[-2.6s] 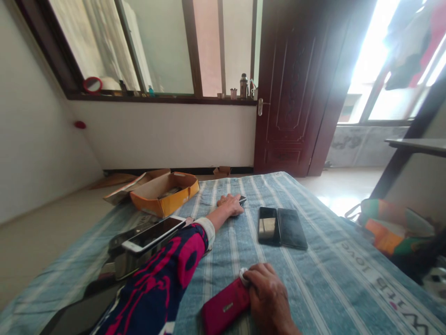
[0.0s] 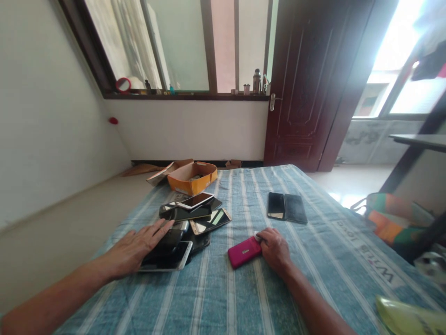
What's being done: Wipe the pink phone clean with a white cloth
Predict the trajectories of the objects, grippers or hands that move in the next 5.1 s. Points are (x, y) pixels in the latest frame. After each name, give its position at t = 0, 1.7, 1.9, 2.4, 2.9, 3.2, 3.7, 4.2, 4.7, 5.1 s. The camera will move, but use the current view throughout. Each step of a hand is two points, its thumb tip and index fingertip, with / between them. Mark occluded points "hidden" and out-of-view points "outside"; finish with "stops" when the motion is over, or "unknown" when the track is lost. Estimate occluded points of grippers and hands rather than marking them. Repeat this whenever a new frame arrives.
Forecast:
glossy black smartphone: (277, 206) (269, 200) (265, 195) (270, 194) (263, 201) (242, 208) (202, 215) (227, 206) (228, 224) (225, 231)
dark gray smartphone: (295, 208) (292, 199) (289, 200) (287, 209) stops
left hand: (138, 258)/(172, 223) (298, 218)/(296, 207) (283, 219)/(286, 209) (279, 212)/(268, 193) (266, 198)/(263, 197) (245, 205)/(243, 202) (202, 212)/(205, 210) (217, 206)/(222, 208) (212, 228)/(225, 226) (209, 235)/(219, 231)

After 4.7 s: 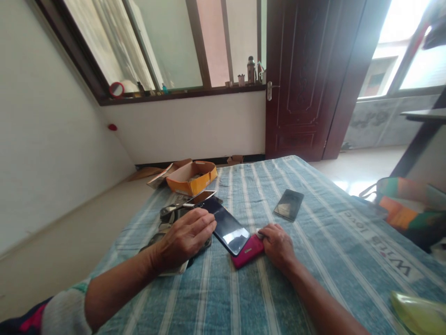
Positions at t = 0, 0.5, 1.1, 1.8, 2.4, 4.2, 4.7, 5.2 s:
glossy black smartphone: (225, 225) (222, 234) (199, 213) (197, 222) stops
dark gray smartphone: (289, 205) (289, 205) (289, 205) (289, 205) (289, 205) (291, 207) (202, 206) (185, 206)
left hand: (207, 232)/(221, 229) (203, 240)/(215, 235) (198, 211)/(201, 210) (198, 212)/(200, 212) (200, 214)/(202, 212) (292, 224)/(288, 204) (195, 212)/(205, 197) (174, 221)/(185, 198)

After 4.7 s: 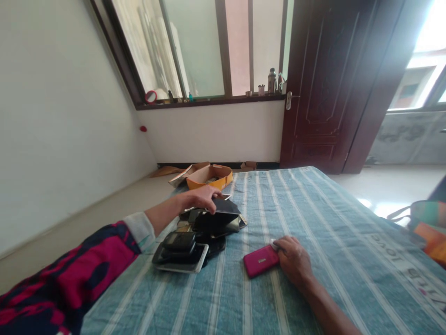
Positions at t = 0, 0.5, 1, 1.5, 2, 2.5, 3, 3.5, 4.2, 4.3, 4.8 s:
glossy black smartphone: (217, 224) (217, 224) (217, 224) (237, 237) (234, 228) (219, 214) (219, 209) (221, 212) (206, 203) (205, 203) (203, 213)
dark gray smartphone: (222, 207) (204, 205) (212, 202) (208, 204) stops
left hand: (214, 212)/(223, 198) (193, 218)/(204, 198) (200, 215)/(206, 205) (228, 249)/(239, 233) (233, 225)/(237, 230) (217, 204)/(227, 212) (214, 199)/(228, 207) (215, 200)/(230, 210) (205, 197)/(214, 202) (204, 197)/(212, 203) (203, 209)/(207, 214)

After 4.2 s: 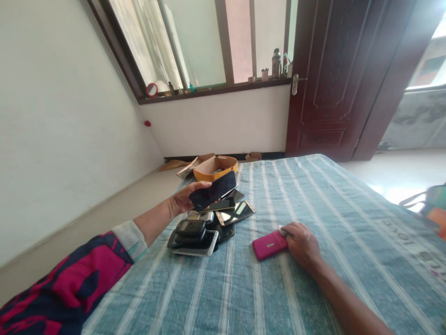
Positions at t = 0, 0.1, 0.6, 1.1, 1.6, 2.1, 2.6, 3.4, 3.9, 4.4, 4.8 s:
glossy black smartphone: (213, 191) (212, 191) (211, 201) (218, 199) (218, 207) (218, 210) (241, 219) (262, 218) (267, 222) stops
white cloth: (282, 230) (283, 230) (282, 230) (283, 231) (283, 231) (283, 232) (275, 233) (279, 251) (276, 254) (272, 256) (270, 256)
left hand: (212, 185)/(221, 190) (211, 185)/(219, 192) (211, 197)/(215, 202) (211, 189)/(223, 202) (213, 219)/(218, 204) (211, 221)/(216, 209) (236, 228)/(233, 225) (254, 215)/(258, 191) (255, 224)/(260, 201) (255, 223)/(263, 205) (256, 221)/(265, 206)
right hand: (290, 234)/(280, 233) (290, 234)/(280, 232) (290, 235)/(280, 232) (290, 235)/(280, 235) (291, 235)/(280, 235) (290, 235)/(281, 234) (274, 235)/(271, 220) (272, 230)/(269, 230) (272, 236)/(278, 226) (268, 240)/(276, 228) (268, 240)/(275, 229)

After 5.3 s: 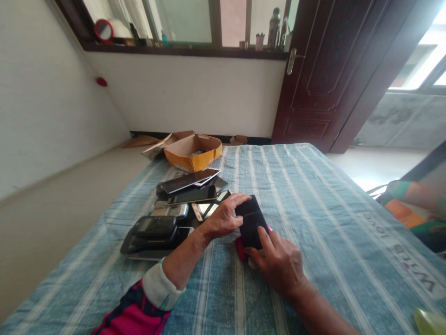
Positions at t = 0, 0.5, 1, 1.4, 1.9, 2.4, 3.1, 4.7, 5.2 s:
glossy black smartphone: (252, 221) (252, 223) (250, 224) (252, 228) (254, 232) (257, 235) (261, 223) (233, 205) (184, 194)
white cloth: (252, 262) (252, 263) (256, 261) (268, 254) (278, 250) (285, 243) (285, 242) hidden (282, 237)
left hand: (240, 219)/(253, 200) (240, 219)/(253, 199) (238, 216)/(249, 196) (237, 216)/(250, 198) (235, 223)/(252, 205) (233, 231)/(255, 211) (246, 226)/(250, 226) (219, 218)/(227, 204) (162, 211)/(176, 185)
right hand: (251, 245)/(259, 228) (248, 246)/(257, 229) (257, 238)/(259, 225) (272, 225)/(270, 221) (283, 219)/(281, 216) (291, 216)/(290, 217) (289, 215)/(288, 217) unknown

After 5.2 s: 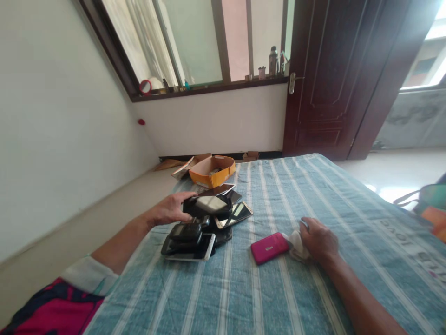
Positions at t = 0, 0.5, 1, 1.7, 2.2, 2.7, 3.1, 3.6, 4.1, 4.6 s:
white cloth: (297, 244) (299, 246) (297, 245) (286, 248) (293, 244) (289, 242) (286, 241) (283, 239) (286, 239) (289, 236)
left hand: (193, 218)/(201, 197) (189, 220)/(199, 197) (211, 216)/(214, 205) (271, 259)/(269, 239) (270, 260)/(268, 245) (268, 259)/(267, 244) (269, 259)/(267, 243) (269, 260)/(267, 244) (269, 258)/(267, 242) (268, 253)/(270, 238)
right hand: (303, 224)/(300, 224) (302, 225)/(300, 222) (302, 223)/(300, 222) (284, 232)/(287, 224) (296, 248)/(287, 242) (267, 251)/(257, 246) (277, 250)/(264, 242) (289, 243)/(276, 237) (290, 247)/(282, 237) (297, 239)/(283, 227)

